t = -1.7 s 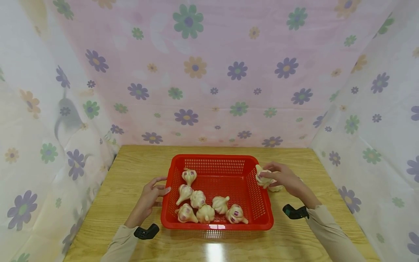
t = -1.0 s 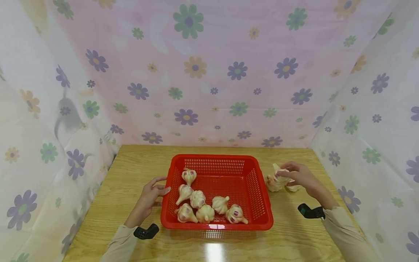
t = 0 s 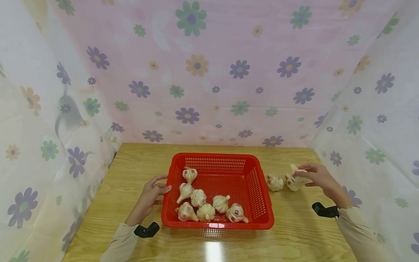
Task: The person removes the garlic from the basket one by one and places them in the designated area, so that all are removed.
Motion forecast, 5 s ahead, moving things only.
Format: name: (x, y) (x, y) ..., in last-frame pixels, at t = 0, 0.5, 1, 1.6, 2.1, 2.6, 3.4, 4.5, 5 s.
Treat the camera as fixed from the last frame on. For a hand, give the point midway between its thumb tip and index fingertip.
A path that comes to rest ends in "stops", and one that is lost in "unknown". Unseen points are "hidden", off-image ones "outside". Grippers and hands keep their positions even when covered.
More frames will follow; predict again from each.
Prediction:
white garlic bulb: (301, 176) (306, 177) (310, 178) (310, 180) (312, 182) stops
right hand: (303, 170) (308, 172) (312, 173) (313, 175) (314, 176) (314, 178) (317, 175) (300, 164) (281, 163)

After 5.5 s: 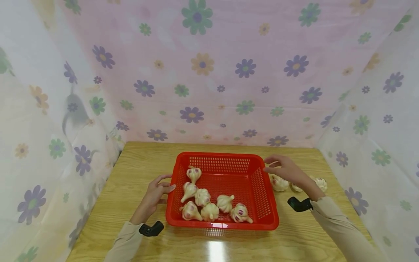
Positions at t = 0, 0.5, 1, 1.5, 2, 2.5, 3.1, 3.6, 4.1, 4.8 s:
white garlic bulb: (240, 213) (240, 213) (240, 213) (240, 213) (240, 213) (239, 214) (242, 213) (244, 210) (243, 202) (249, 193)
right hand: (270, 166) (253, 168) (243, 177) (240, 194) (240, 206) (242, 213) (245, 214) (248, 212) (248, 205) (253, 195)

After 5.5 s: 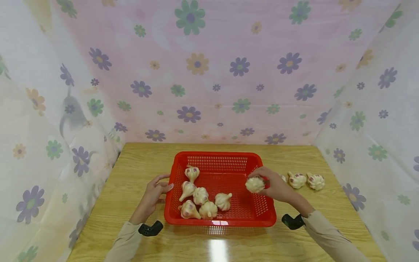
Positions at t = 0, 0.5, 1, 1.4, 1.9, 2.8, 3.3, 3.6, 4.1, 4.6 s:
white garlic bulb: (255, 184) (263, 184) (266, 183) (268, 183) (273, 182) (288, 187) (288, 194) (287, 197) (285, 201) (286, 201)
right hand: (258, 186) (267, 184) (270, 183) (272, 184) (277, 182) (293, 188) (293, 195) (292, 199) (293, 203) (293, 202)

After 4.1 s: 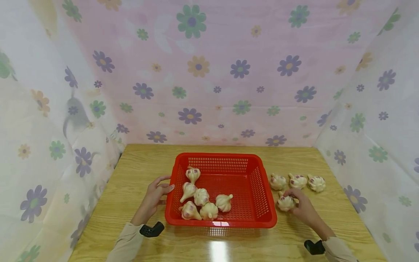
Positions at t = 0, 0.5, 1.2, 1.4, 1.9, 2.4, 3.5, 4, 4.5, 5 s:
long-stemmed white garlic bulb: (224, 203) (224, 203) (224, 203) (224, 203) (224, 203) (224, 203) (224, 203) (229, 211) (232, 212) (233, 211)
right hand: (294, 204) (294, 203) (293, 193) (288, 186) (266, 177) (252, 180) (228, 197) (229, 207) (234, 211) (234, 211)

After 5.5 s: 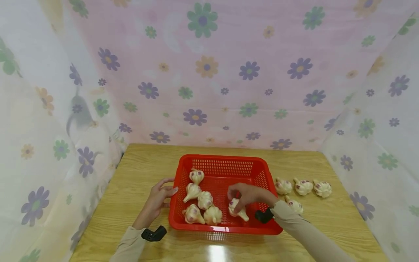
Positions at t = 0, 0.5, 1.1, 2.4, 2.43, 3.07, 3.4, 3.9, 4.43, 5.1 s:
long-stemmed white garlic bulb: (238, 208) (243, 197) (255, 191) (286, 190) (286, 190) (295, 191) (299, 191) (304, 193) (308, 198) (311, 204)
right hand: (238, 208) (243, 195) (258, 190) (289, 188) (290, 188) (299, 189) (304, 190) (308, 191) (312, 196) (315, 202)

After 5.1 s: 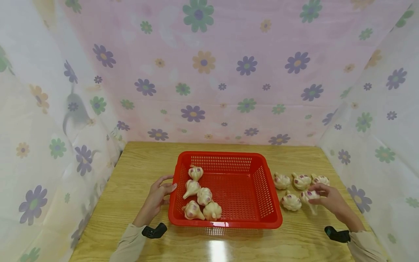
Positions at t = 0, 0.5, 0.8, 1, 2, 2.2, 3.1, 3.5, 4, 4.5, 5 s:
right hand: (314, 197) (313, 198) (312, 199) (312, 199) (314, 194) (311, 188) (275, 185) (261, 188) (248, 191) (238, 194) (227, 201)

